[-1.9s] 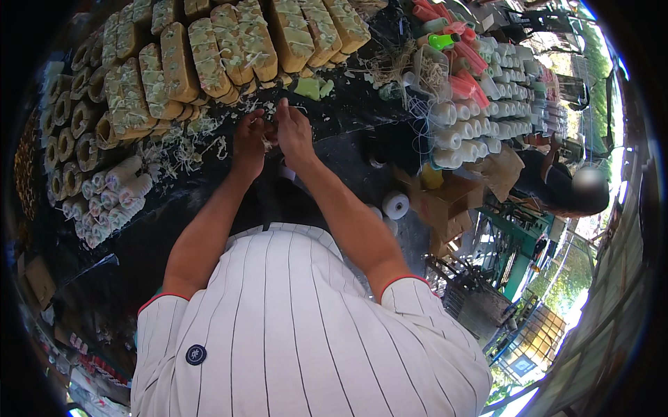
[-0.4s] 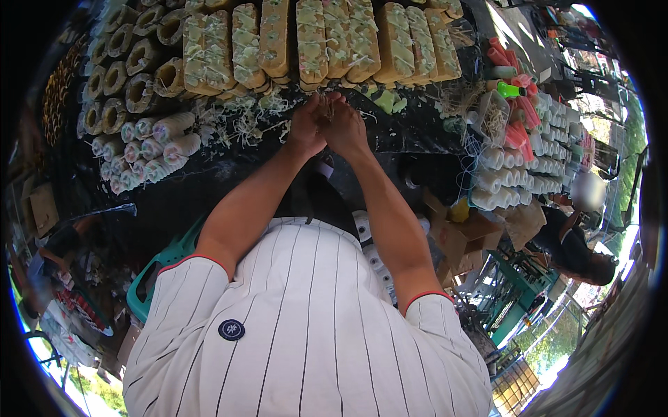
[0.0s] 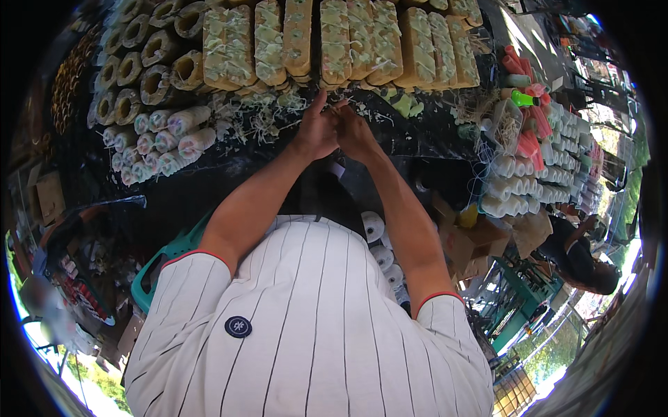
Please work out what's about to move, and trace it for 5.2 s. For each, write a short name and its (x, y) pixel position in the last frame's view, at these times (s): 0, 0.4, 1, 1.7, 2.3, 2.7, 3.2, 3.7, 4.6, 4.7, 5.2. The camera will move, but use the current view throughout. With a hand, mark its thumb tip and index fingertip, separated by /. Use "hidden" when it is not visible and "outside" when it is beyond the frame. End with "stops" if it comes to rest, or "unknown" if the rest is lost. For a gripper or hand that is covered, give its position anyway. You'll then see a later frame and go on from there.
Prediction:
long metal knife: hidden hidden hidden outside outside outside outside outside (292, 107) (297, 108) (449, 122)
left hand: (319, 89)/(350, 102) (304, 127)/(302, 118) (294, 118)/(289, 121) (327, 137)/(323, 135) (309, 136)/(301, 130) (309, 142)/(299, 133) (243, 101)/(196, 87) (243, 88)/(209, 51) (239, 33)/(235, 14) (239, 33)/(235, 16) (233, 37)/(226, 18)
right hand: (337, 121)/(337, 111) (356, 110)/(353, 122) (343, 111)/(340, 121) (338, 111)/(329, 126) (505, 110)/(484, 107) (481, 29)/(498, 27) outside outside (272, 113)/(285, 120) (277, 114)/(290, 122) (433, 106)/(428, 116)

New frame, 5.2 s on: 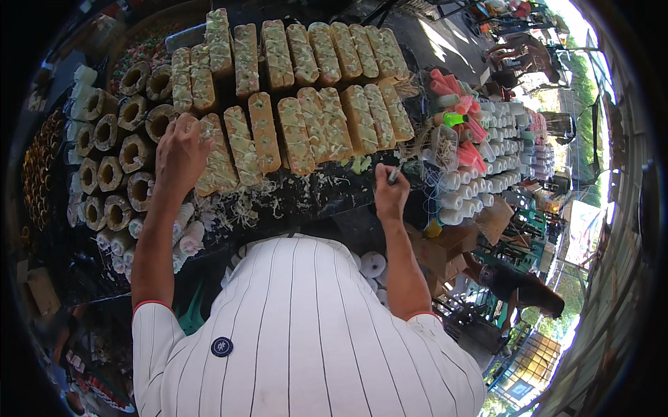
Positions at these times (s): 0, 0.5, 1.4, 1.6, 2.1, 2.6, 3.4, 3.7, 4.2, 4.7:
yellow rectangular candle mold: (397, 113) (399, 108) (442, 207) (394, 199) (345, 193) (335, 193) (333, 193) (332, 195) (331, 190) (326, 184)
long metal knife: (395, 175) (408, 97) (456, 210) (431, 184) (374, 201) (365, 198) (355, 188) (355, 191) (354, 186) (355, 186)
left hand: (206, 141)/(197, 123) (329, 196)/(326, 175) (418, 220)/(423, 191) (373, 219)/(371, 193) (337, 201)/(340, 181) (333, 207)/(335, 187) (332, 205)/(333, 186) (330, 207)/(330, 188) (331, 201)/(328, 184) (328, 197)/(319, 175)
right hand: (379, 164)/(377, 172) (393, 109)/(400, 103) (435, 219)/(436, 194) (409, 192)/(413, 177) (363, 209)/(359, 208) (359, 221)/(361, 209) (349, 211)/(349, 205) (347, 213)/(350, 207) (343, 207)/(344, 201) (339, 200)/(340, 197)

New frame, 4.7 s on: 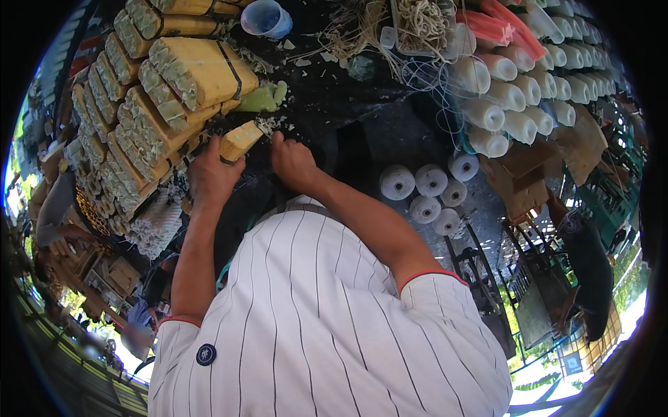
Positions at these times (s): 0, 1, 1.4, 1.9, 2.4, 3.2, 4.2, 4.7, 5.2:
yellow rectangular candle mold: (238, 143) (242, 153) (250, 168) (212, 178) (214, 182) (230, 179) (214, 172) (224, 171) (233, 172)
long metal knife: (267, 133) (284, 49) (284, 52) (287, 48) (284, 59) hidden hidden hidden hidden
left hand: (240, 159)/(220, 140) (232, 186)/(218, 156) (238, 191)/(219, 172) (185, 193)/(190, 186) (193, 190)/(188, 183) (195, 195)/(195, 180) (198, 187)/(199, 169) (138, 226)/(133, 220) (140, 192)/(132, 175)
right hand: (276, 146)/(278, 142) (304, 82)/(303, 53) (296, 95)/(298, 73) (304, 86)/(304, 68) (223, 169)/(227, 153) (198, 173)/(221, 164) (225, 189)/(213, 163) (227, 188)/(212, 167) (233, 190)/(222, 167)

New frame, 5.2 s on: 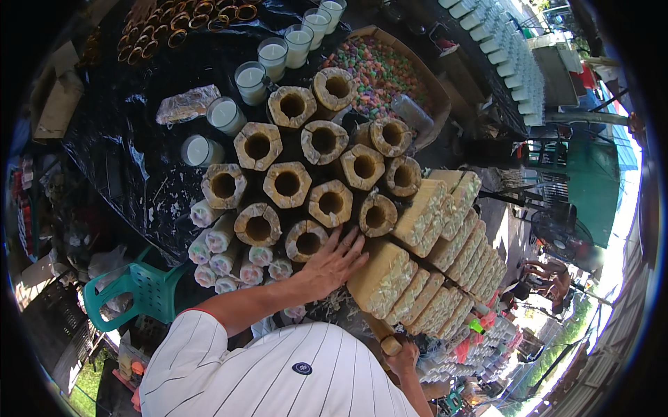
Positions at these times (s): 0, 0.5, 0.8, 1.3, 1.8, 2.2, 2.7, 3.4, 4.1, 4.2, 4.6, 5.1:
yellow rectangular candle mold: (385, 337) (385, 346) (381, 347) (373, 340) (374, 338) (375, 339) (376, 328) (406, 362) (362, 335) (362, 334) (361, 332) (361, 328)
flat dark metal scraper: hidden hidden (407, 151) (407, 151) (386, 136) (403, 127) (481, 212) (429, 357) (397, 322) (402, 314) (395, 324) (395, 324)
left hand: (346, 270)/(363, 252) (340, 273)/(363, 254) (338, 271)/(358, 254) (406, 187)/(417, 173) (385, 132)/(391, 124) (401, 120)/(404, 110) (491, 202)/(494, 182) (406, 362)/(408, 345) (362, 337)/(354, 323) (360, 336)/(355, 323) (354, 334)/(350, 317) (351, 330)/(348, 317)
right hand: (384, 348)/(394, 336) (382, 353)/(393, 338) (381, 355)/(390, 338) (378, 352)/(388, 335) (378, 349)/(391, 333) (381, 348)/(390, 336) (380, 347)/(392, 334) (433, 372)/(440, 372) (398, 334)/(405, 328) (403, 329)/(413, 325) (374, 331)/(370, 326) (385, 341)/(386, 342)

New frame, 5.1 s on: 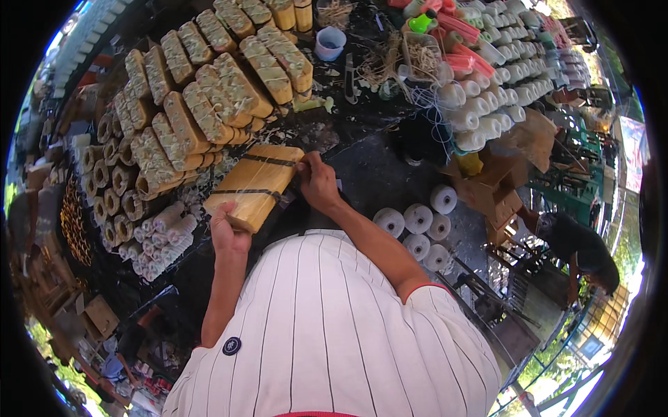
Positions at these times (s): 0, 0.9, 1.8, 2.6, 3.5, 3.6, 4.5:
yellow rectangular candle mold: (255, 187) (274, 193) (260, 191) (276, 192) stops
flat dark metal scraper: (318, 137) (318, 137) (318, 137) (312, 118) (286, 193) (287, 206) (271, 160)
black rubber band: (246, 192) (260, 193) (255, 184) hidden hidden hidden hidden
left hand: (229, 202)/(231, 195) (234, 183)/(247, 174) (262, 236)/(245, 210) (256, 203)/(258, 194) (243, 195)/(263, 186) (244, 196)/(264, 187) (239, 190)/(259, 182)
right hand: (300, 163)/(304, 162) (275, 178)/(276, 170) (261, 185)/(253, 176) (310, 131)/(328, 104) (298, 183)/(274, 174) (298, 196)/(272, 188) (287, 163)/(271, 157)

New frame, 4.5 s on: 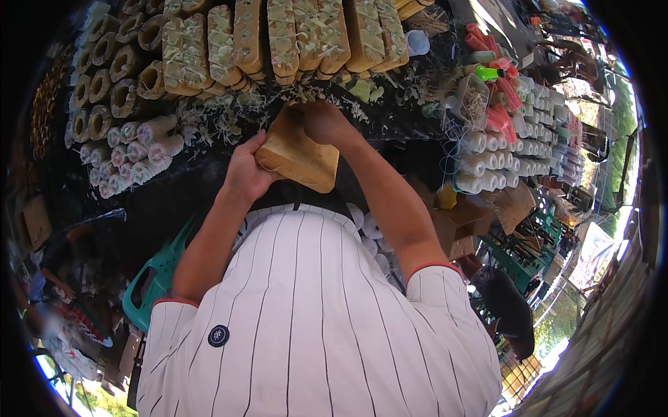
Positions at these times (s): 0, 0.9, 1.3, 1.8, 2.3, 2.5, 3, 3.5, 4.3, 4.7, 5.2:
yellow rectangular candle mold: (297, 151) (297, 144) (292, 140) (277, 138) (271, 133) (271, 134) (266, 136) (265, 138) (269, 136) (284, 140) (288, 123)
flat dark metal scraper: (296, 115) (313, 111) (319, 109) (326, 158) (299, 116) (286, 146) (277, 117) (279, 108) (382, 98) (370, 122) (370, 122)
left hand: (260, 130)/(282, 132) (253, 134)/(272, 130) (291, 151)/(274, 125) (266, 162)/(283, 134) (266, 161)/(223, 123) (264, 160)/(223, 125) (271, 159)/(228, 122) (270, 161)/(228, 128) (256, 155)/(246, 146) (271, 154)/(258, 146) (279, 126)/(262, 116)
right hand: (314, 126)/(298, 113) (318, 132)/(305, 114) (321, 122)/(313, 106) (341, 169)/(321, 148) (308, 129)/(293, 107) (307, 150)/(289, 125) (289, 125)/(281, 112) (285, 120)/(283, 106) (377, 110)/(385, 102) (326, 159)/(336, 129) (305, 125)/(303, 118)

